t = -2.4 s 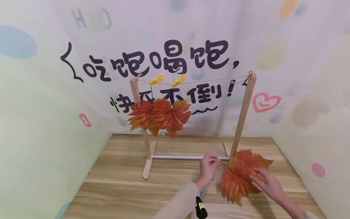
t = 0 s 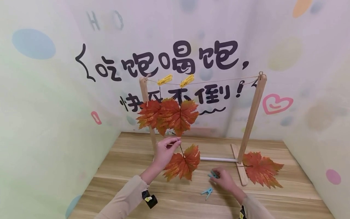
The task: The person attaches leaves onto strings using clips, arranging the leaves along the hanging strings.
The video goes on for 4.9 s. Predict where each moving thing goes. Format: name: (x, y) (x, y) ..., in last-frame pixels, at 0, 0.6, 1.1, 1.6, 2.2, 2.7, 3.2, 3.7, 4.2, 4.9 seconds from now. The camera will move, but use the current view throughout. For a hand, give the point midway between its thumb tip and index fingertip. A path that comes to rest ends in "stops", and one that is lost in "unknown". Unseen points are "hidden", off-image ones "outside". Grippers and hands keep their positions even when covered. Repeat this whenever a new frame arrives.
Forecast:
red-orange maple leaf: (183, 164) (184, 168) (182, 171) (188, 172) (193, 167) (199, 160) (201, 153) (208, 144) (208, 134) (208, 124)
blue clothespin: (213, 176) (213, 176) (216, 175) (224, 161) (225, 146) (225, 133) (224, 123) (225, 113) (225, 103) (220, 87)
left hand: (180, 141) (182, 145) (186, 149) (190, 151) (198, 143) (202, 128) (208, 122) (211, 114) (211, 101) (207, 90)
right hand: (210, 174) (207, 176) (210, 174) (217, 161) (219, 146) (220, 134) (219, 124) (222, 113) (223, 101) (222, 85)

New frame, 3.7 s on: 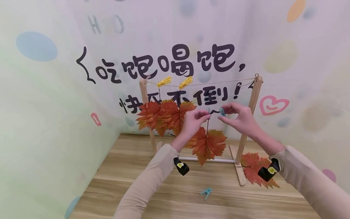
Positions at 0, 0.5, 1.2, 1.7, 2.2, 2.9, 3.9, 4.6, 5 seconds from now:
red-orange maple leaf: (207, 144) (207, 134) (206, 125) (205, 123) (204, 121) (205, 119) (203, 120) stops
blue clothespin: (223, 113) (222, 104) (217, 88) (215, 80) (213, 78) (208, 80) stops
left hand: (209, 114) (209, 102) (205, 91) (203, 90) (203, 90) (203, 89) (203, 92) (198, 97) (207, 105)
right hand: (220, 113) (221, 102) (219, 87) (217, 77) (216, 74) (211, 76) (217, 77) (226, 90) (231, 107)

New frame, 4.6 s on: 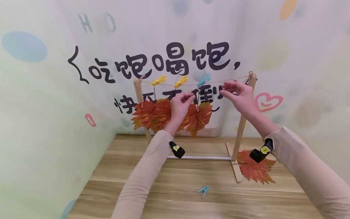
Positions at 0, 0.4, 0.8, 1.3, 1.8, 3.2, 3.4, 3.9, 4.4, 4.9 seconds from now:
red-orange maple leaf: (256, 167) (256, 167) (256, 167) (256, 167) (256, 167) (253, 159) (253, 160) (253, 163) (245, 169) (239, 174)
left hand: (193, 95) (203, 103) (215, 118) (219, 134) (219, 146) (224, 167) (224, 168) (223, 166) (218, 158) (216, 150)
right hand: (221, 87) (226, 104) (232, 123) (240, 139) (244, 149) (245, 164) (244, 164) (244, 165) (242, 163) (240, 159)

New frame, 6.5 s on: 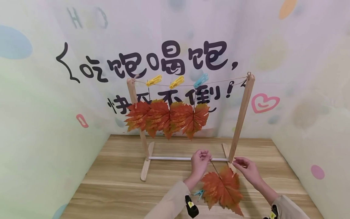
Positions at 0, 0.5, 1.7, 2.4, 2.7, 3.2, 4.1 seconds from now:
red-orange maple leaf: (223, 188) (208, 175) (180, 164) (178, 167) (180, 169) (183, 170) (189, 168)
blue clothespin: (200, 194) (200, 194) (200, 194) (200, 194) (199, 194) (200, 189) (210, 175)
left hand: (209, 153) (203, 144) (179, 138) (178, 140) (179, 142) (181, 145) (188, 148)
right hand: (233, 161) (230, 160) (205, 179) (195, 195) (194, 197) (196, 191) (205, 176)

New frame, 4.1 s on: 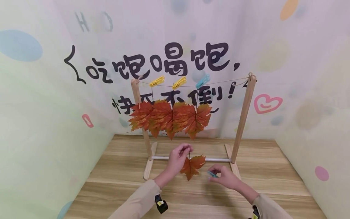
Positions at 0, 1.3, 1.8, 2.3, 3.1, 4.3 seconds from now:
red-orange maple leaf: (191, 167) (209, 155) (215, 145) (218, 141) (221, 129) (221, 120)
blue clothespin: (212, 175) (229, 137) (233, 125) (234, 115) (237, 100) (236, 76)
left hand: (191, 148) (212, 126) (216, 115) (220, 105) (220, 95) (222, 87)
right hand: (208, 176) (227, 139) (230, 122) (232, 113) (237, 98) (238, 72)

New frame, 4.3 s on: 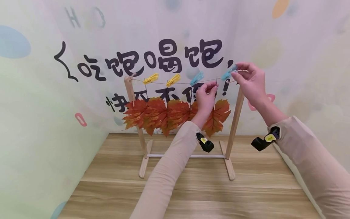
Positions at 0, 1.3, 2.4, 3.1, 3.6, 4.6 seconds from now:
blue clothespin: (229, 73) (224, 74) stops
left hand: (216, 84) (217, 84) (217, 82) (214, 85) (212, 87) (201, 107)
right hand: (232, 70) (227, 68) (225, 68) (225, 69) (228, 71) (235, 103)

